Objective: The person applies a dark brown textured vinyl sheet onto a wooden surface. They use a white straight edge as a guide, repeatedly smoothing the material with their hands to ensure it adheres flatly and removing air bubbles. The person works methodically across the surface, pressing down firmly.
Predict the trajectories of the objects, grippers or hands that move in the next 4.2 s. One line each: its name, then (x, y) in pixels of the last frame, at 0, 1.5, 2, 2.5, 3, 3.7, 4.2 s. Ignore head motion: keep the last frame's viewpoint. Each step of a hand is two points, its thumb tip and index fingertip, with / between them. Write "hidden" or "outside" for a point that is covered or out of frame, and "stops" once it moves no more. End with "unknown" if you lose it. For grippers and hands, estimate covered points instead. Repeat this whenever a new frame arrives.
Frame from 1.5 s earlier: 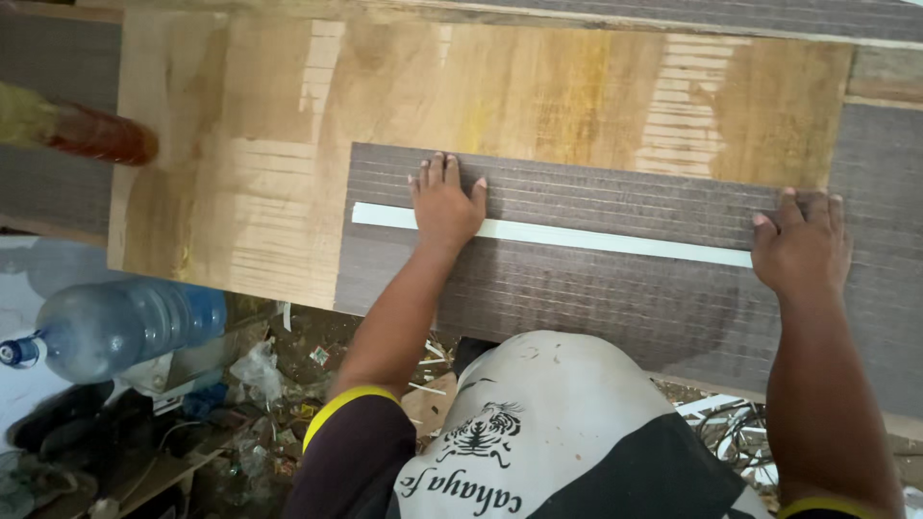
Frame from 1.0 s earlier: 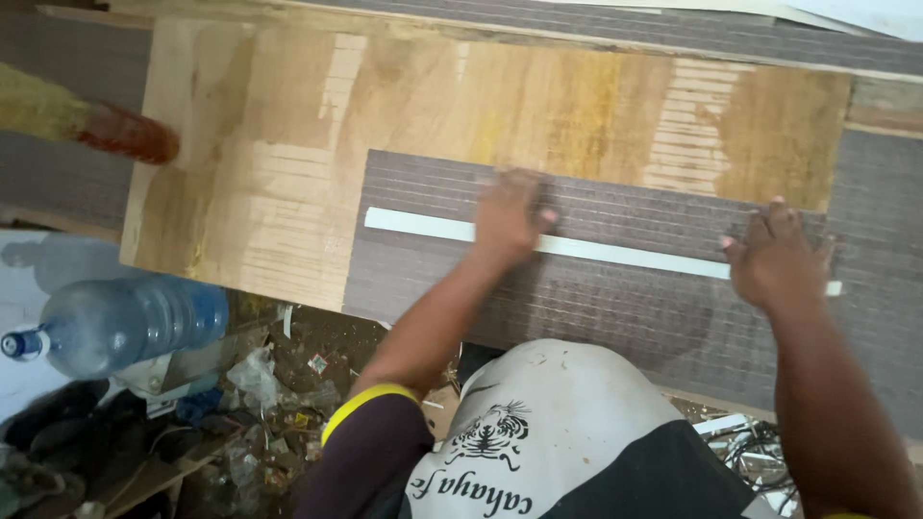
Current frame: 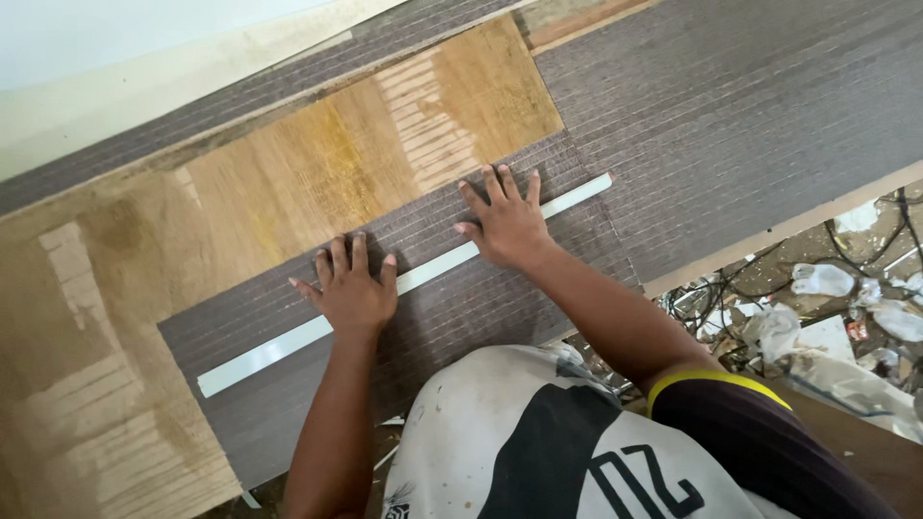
brown vinyl strip with white back: (418, 275) (418, 275) (418, 275) (435, 271) (384, 229) (372, 219) (371, 222)
left hand: (389, 263)/(360, 237) (265, 272)/(176, 322) (266, 285)/(183, 320) (342, 325)/(336, 323) (307, 276)/(307, 266) (296, 253)/(293, 245) (296, 256)/(294, 250)
right hand: (458, 226)/(463, 187) (361, 282)/(369, 241) (462, 258)/(456, 234) (484, 240)/(489, 235) (537, 180)/(523, 164) (561, 126)/(562, 123) (570, 129)/(561, 126)

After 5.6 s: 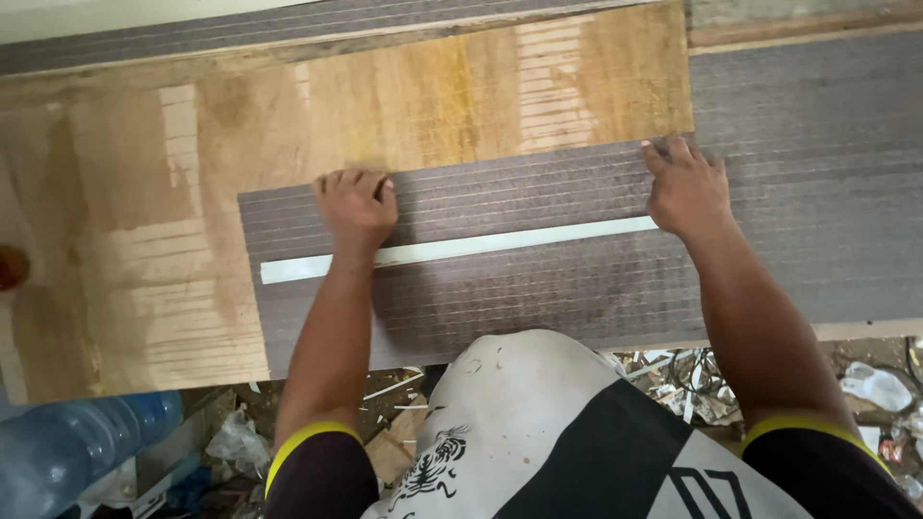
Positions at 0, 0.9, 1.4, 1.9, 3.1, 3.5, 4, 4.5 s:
brown vinyl strip with white back: (483, 244) (483, 244) (483, 244) (483, 244) (484, 247) (494, 233) (451, 174) (460, 154)
left hand: (388, 186)/(385, 180) (484, 204)/(476, 170) (483, 203)/(463, 171) (318, 201)/(268, 195) (371, 263)/(368, 260) (359, 237)/(360, 241) (341, 200)/(331, 193) (338, 180)/(328, 169)
right hand: (662, 183)/(643, 152) (622, 192)/(622, 158) (604, 186)/(604, 160) (586, 195)/(611, 153) (586, 240)/(590, 233) (599, 216)/(606, 214) (666, 157)/(673, 150) (689, 123)/(694, 131)

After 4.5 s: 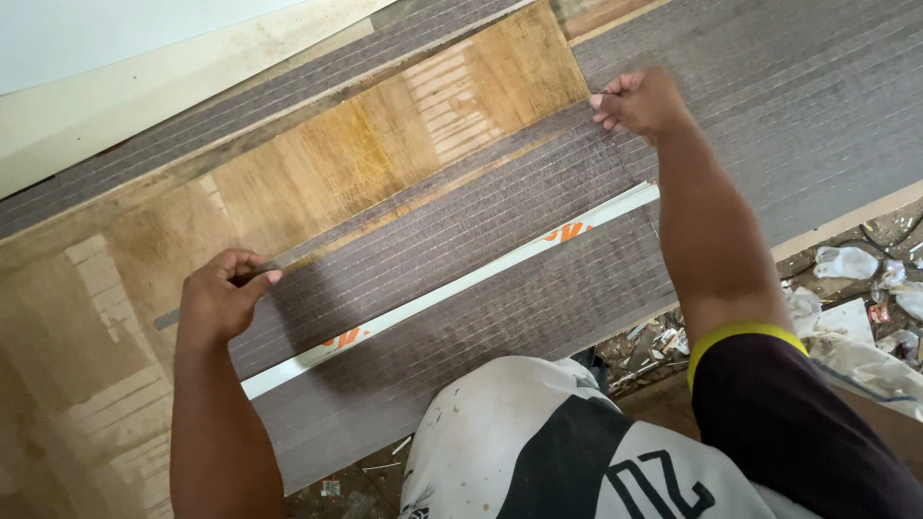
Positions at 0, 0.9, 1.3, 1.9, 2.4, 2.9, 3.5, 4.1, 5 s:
left hand: (277, 274)/(264, 266) (270, 281)/(258, 275) (269, 269)/(265, 273) (290, 266)/(278, 263) (274, 251)/(271, 258) (272, 254)/(273, 251) (282, 257)/(277, 259) (277, 258)/(275, 259) (270, 259)/(265, 256)
right hand: (592, 103)/(599, 108) (591, 106)/(595, 107) (590, 99)/(594, 100) (585, 98)/(592, 100) (587, 94)/(596, 100) (584, 117)/(586, 102) (542, 159)/(550, 118) (538, 174)/(534, 133) (537, 172)/(534, 135)

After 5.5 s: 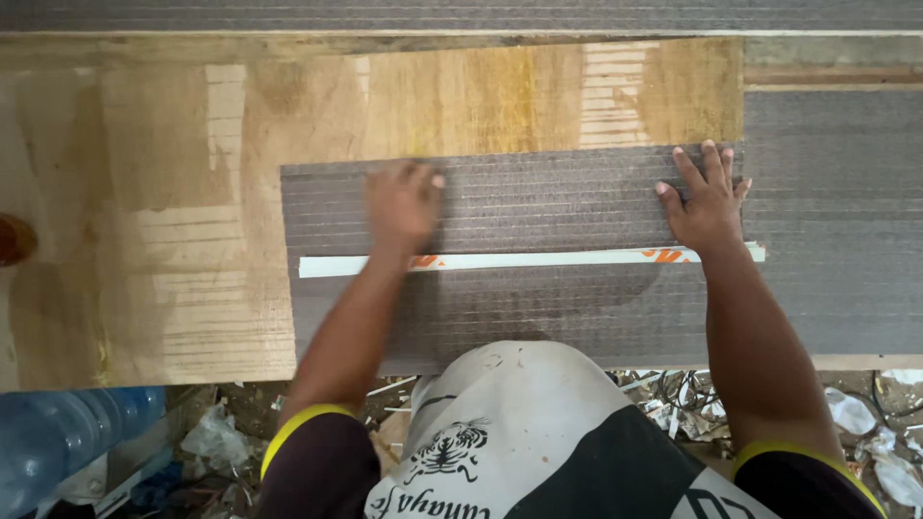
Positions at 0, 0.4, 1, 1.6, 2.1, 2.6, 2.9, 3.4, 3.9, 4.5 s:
brown vinyl strip with white and orange back: (534, 259) (534, 259) (534, 259) (534, 259) (534, 259) (534, 259) (534, 259) (528, 258) (525, 217) (519, 197)
white strip with orange marks: hidden hidden hidden hidden hidden hidden hidden (520, 260) (513, 221) (507, 206)
white strip with orange marks: hidden hidden hidden hidden hidden hidden hidden (529, 260) (528, 224) (523, 226)
left hand: (440, 179)/(433, 175) (471, 200)/(442, 160) (532, 212)/(506, 160) (391, 188)/(330, 172) (389, 171)/(312, 164) (391, 169)/(306, 164) (398, 220)/(368, 199) (431, 265)/(418, 249) (390, 234)/(383, 227) (390, 202)/(384, 212)
right hand: (661, 189)/(675, 154) (660, 188)/(676, 155) (640, 188)/(683, 151) (515, 214)/(525, 168) (507, 213)/(521, 163) (518, 204)/(539, 160) (589, 240)/(597, 205) (730, 262)/(736, 249) (726, 207)/(727, 201) (737, 179)/(735, 187)

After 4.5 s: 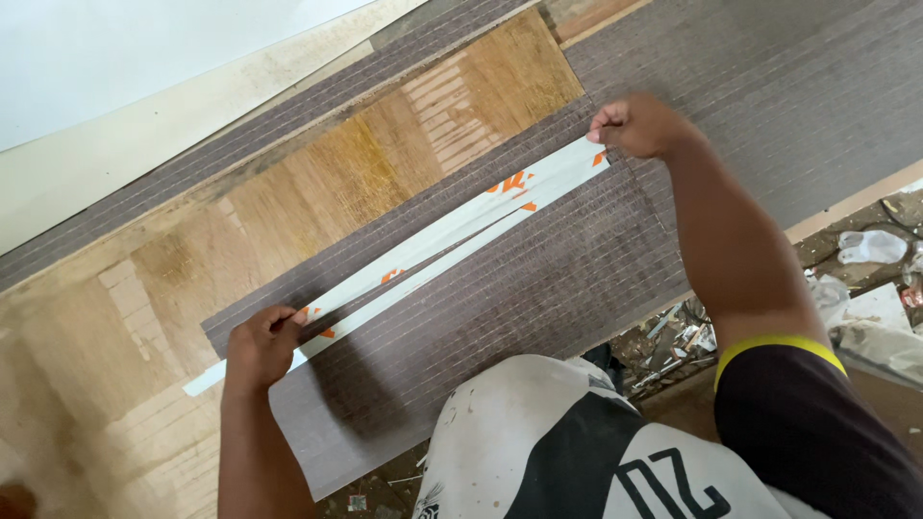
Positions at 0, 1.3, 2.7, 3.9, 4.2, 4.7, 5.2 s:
brown vinyl strip with white and orange back: (411, 251) (388, 201) (379, 182) (375, 169) stops
left hand: (299, 317)/(302, 325) (302, 269)/(292, 269) (287, 244)/(278, 252) (333, 226)/(321, 226) (332, 228)/(320, 228) (323, 228)/(331, 229) (342, 230)/(309, 253)
right hand: (590, 136)/(595, 142) (572, 101)/(578, 89) (570, 72)/(603, 87) (560, 80)/(562, 71) (560, 85)/(567, 82) (571, 74)/(571, 84) (572, 95)/(591, 88)

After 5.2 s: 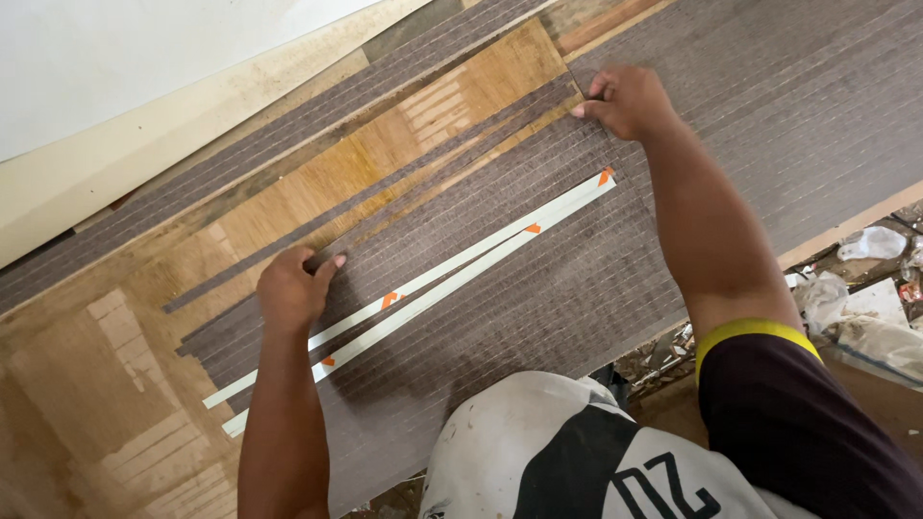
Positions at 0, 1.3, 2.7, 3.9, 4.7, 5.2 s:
left hand: (339, 256)/(306, 281) (343, 258)/(328, 254) (318, 265)/(301, 274) (291, 314)/(236, 328) (274, 310)/(236, 315) (278, 283)/(268, 286)
right hand: (576, 112)/(596, 104) (607, 110)/(578, 98) (555, 139)/(560, 109) (532, 157)/(543, 117) (513, 121)/(494, 126) (499, 135)/(479, 144)

